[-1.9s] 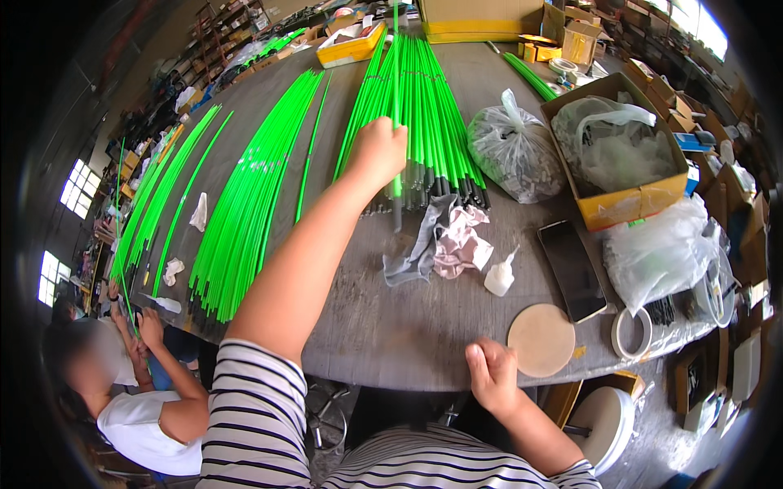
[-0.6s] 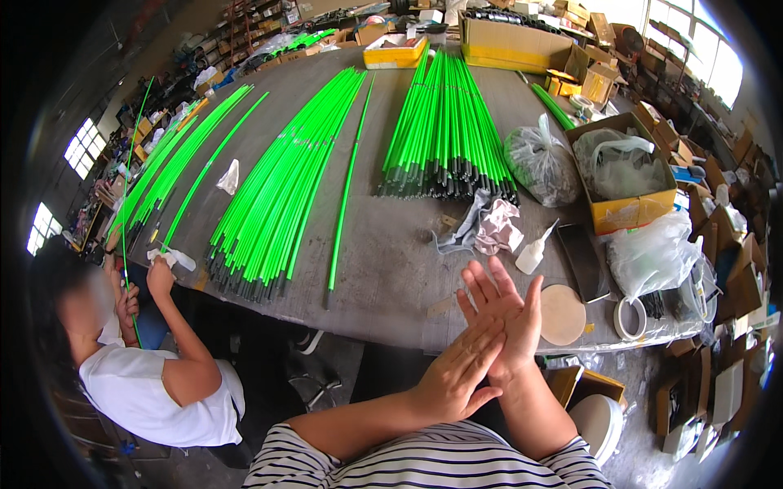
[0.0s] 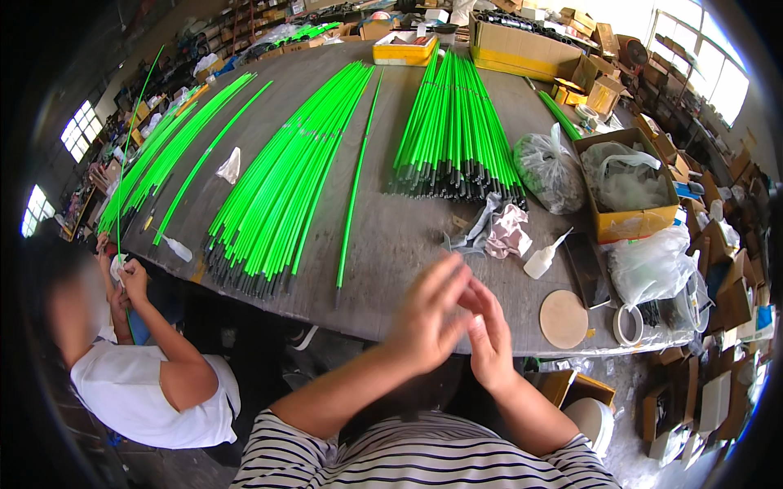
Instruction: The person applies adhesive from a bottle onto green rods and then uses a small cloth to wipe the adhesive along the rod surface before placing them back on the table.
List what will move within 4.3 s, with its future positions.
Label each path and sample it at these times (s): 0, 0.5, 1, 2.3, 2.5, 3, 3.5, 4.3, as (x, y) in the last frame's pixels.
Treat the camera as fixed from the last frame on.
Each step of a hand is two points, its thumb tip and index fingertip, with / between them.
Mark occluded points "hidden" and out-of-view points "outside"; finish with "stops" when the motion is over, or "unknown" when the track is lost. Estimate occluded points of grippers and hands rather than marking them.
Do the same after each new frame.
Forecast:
green rod with black tip: hidden hidden (435, 109) (515, 237) (525, 241) (483, 165) (431, 102) hidden
left hand: (468, 314)/(467, 271) (432, 156)/(429, 157) (433, 153)/(425, 156) (444, 351)/(442, 341) (449, 353)/(444, 342) (438, 314)/(432, 299) (430, 158)/(424, 150) (318, 236)/(309, 223)
right hand: (470, 318)/(472, 282) (465, 336)/(470, 326) (459, 339)/(466, 327) (482, 350)/(492, 351) (506, 304)/(504, 313) (485, 310)/(494, 320) (486, 322)/(495, 333) (491, 318)/(504, 332)

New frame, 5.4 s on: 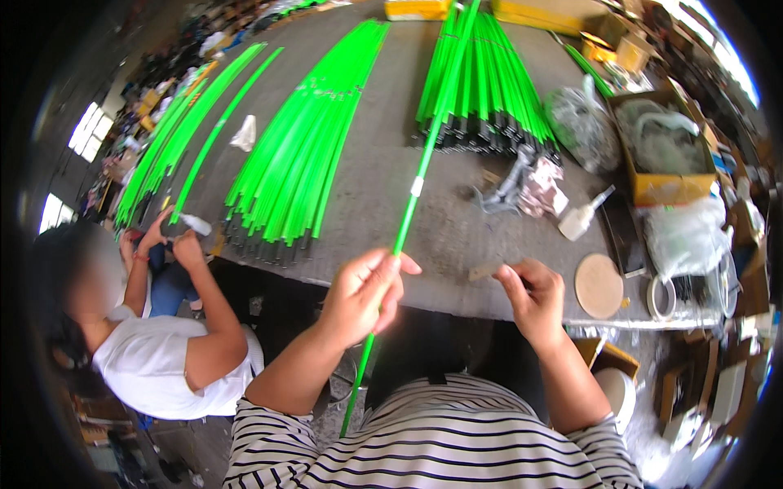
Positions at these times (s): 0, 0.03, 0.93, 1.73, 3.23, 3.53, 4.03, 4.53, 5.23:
green rod with black tip: (417, 186) (436, 199) (513, 270) (511, 269) (518, 272) (508, 259) (490, 240) stops
white glue bottle: (577, 220) (577, 220) (577, 220) (577, 220) (577, 220) (577, 220) (593, 224) (569, 302) (562, 302)
left hand: (393, 258)/(416, 271) (406, 269)/(427, 269) (473, 333)/(487, 293) (472, 333)/(484, 293) (471, 340)/(484, 301) (465, 335)/(476, 295) (459, 314)/(463, 275) (459, 307)/(460, 266) (455, 308)/(461, 266)
right hand: (500, 271)/(505, 277) (499, 268)/(501, 275) (508, 283)/(493, 282) (509, 281)/(496, 283) (529, 261)/(514, 267) (558, 248)/(552, 248) (577, 234)/(583, 223) (553, 316)/(578, 291) (542, 316)/(568, 290)

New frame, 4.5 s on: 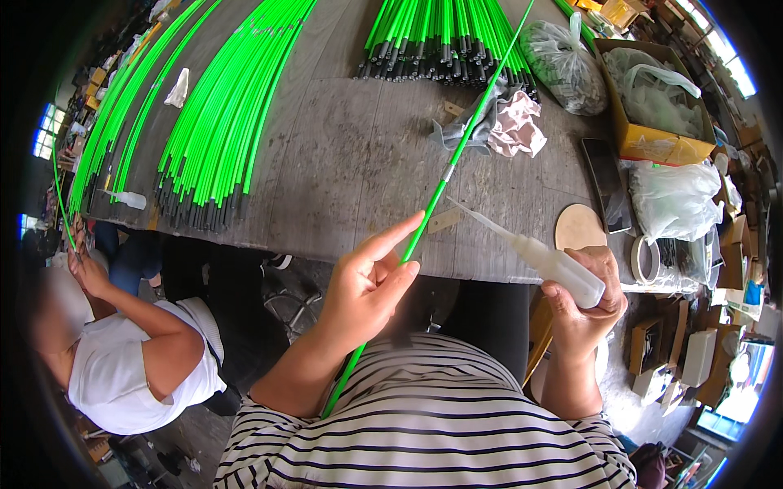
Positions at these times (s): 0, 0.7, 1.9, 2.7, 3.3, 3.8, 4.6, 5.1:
green rod with black tip: (445, 181) (446, 181) (445, 175) (446, 171) (468, 182) (480, 202) (476, 216) (470, 226)
white glue bottle: (557, 269) (549, 269) (548, 267) (569, 162) (558, 167) stops
left hand: (417, 271)/(415, 219) (412, 271)/(416, 219) (399, 250)/(416, 222) (398, 251)/(420, 230) (414, 262)/(426, 275) (415, 277)/(443, 291) (431, 288)/(426, 288) (424, 279)/(442, 293)
right hand: (535, 284)/(566, 254) (522, 284)/(555, 253) (524, 282)/(554, 251) (554, 174)/(566, 161) (556, 198)/(561, 205) (499, 194)/(474, 188) (471, 225)/(470, 222) (486, 227)/(473, 216)

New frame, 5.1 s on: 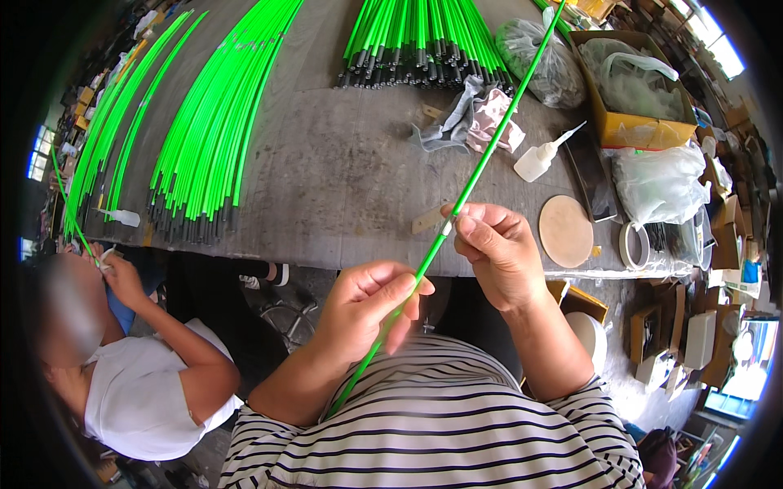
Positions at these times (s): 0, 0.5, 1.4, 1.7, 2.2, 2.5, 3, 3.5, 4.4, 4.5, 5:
green rod with black tip: (450, 222) (464, 239) (461, 245) (469, 259) (441, 226) (365, 201) (398, 184) (432, 185) (466, 201) (468, 200) (462, 194)
grey cloth: (450, 122) (450, 122) (450, 122) (450, 122) (450, 122) (450, 122) (410, 196) (425, 200) (434, 218) stops
left hand: (408, 277)/(427, 290) (419, 281)/(391, 330) (419, 279)/(384, 323) (426, 291)/(387, 333) (407, 271)/(394, 314) (346, 236)/(341, 289) (371, 229)/(367, 281) (417, 240)/(424, 252) (426, 264)/(429, 277) (422, 264)/(431, 283) (412, 257)/(434, 279)
right hand: (466, 222)/(453, 213) (465, 245)/(460, 235) (466, 255)/(456, 236) (473, 270)/(460, 261) (435, 237)/(431, 234) (443, 154)/(446, 142) (443, 177)/(438, 175) (462, 219)/(456, 210) (470, 220)/(485, 222) (471, 223)/(486, 221) (466, 215)/(482, 212)

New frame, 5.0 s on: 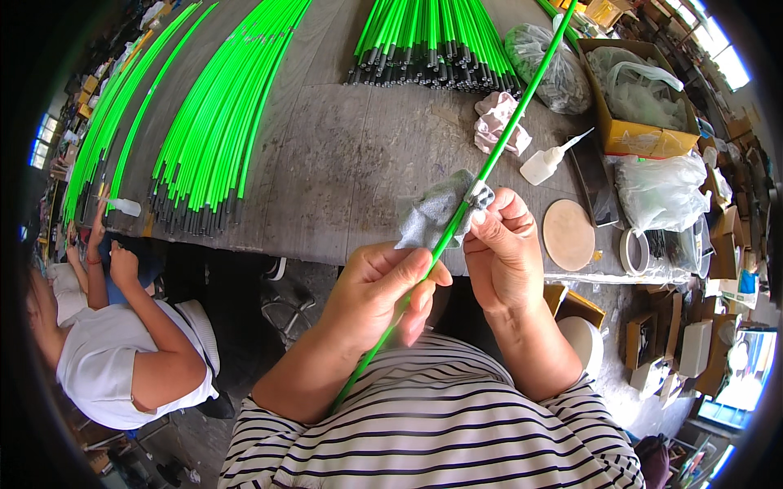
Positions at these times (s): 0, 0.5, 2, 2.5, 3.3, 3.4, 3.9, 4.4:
green rod with black tip: (473, 193) (435, 170) outside hidden hidden hidden hidden hidden
grey cloth: (440, 213) (463, 168) (458, 155) stops
bundle of green rods: (223, 95) (223, 95) (223, 95) (223, 95) (223, 95) (223, 95) (243, 90) (242, 82)
left hand: (422, 254)/(442, 277) (384, 233)/(412, 264) (396, 40)/(395, 30) (407, 66)/(406, 53) (299, 221)/(276, 191) (274, 196)/(244, 172) (178, 139)/(161, 157) (198, 132)/(185, 163)
right hand: (476, 215)/(491, 212) (467, 154)/(475, 145) (492, 230)/(501, 249) (491, 234)/(504, 254) (511, 212)/(522, 241) (510, 211)/(520, 241) (278, 174)/(286, 175) (241, 150)/(252, 158)

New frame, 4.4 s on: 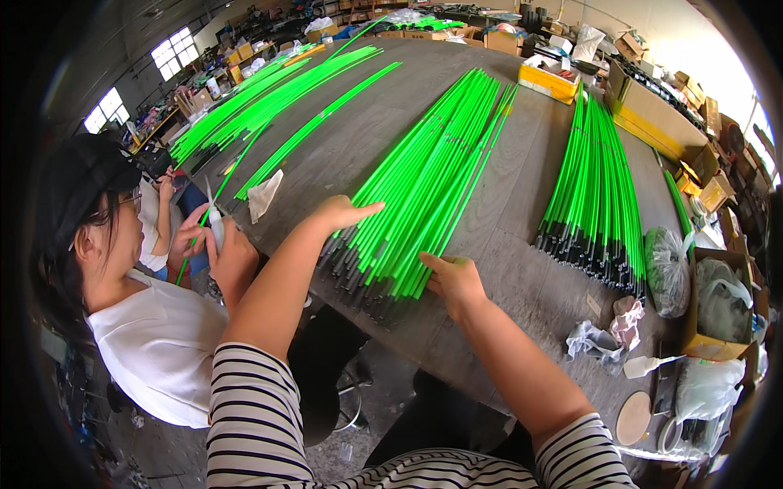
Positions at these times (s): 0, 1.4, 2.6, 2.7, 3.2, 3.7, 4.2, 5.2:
bundle of green rods: (428, 177) (430, 253) (416, 255) (416, 255) (409, 241) (421, 249) (413, 240) (410, 250)
left hand: (379, 205)/(345, 218) (372, 369)/(377, 349) (368, 305)/(355, 304) (369, 305)/(355, 303) (351, 302)/(344, 294) (423, 379)/(441, 339) (398, 352)/(406, 319) (429, 413)/(432, 422)
right hand: (424, 255)/(425, 263) (352, 388)/(364, 368) (515, 379)/(518, 370) (514, 379)/(517, 371) (510, 386)/(514, 381) stops

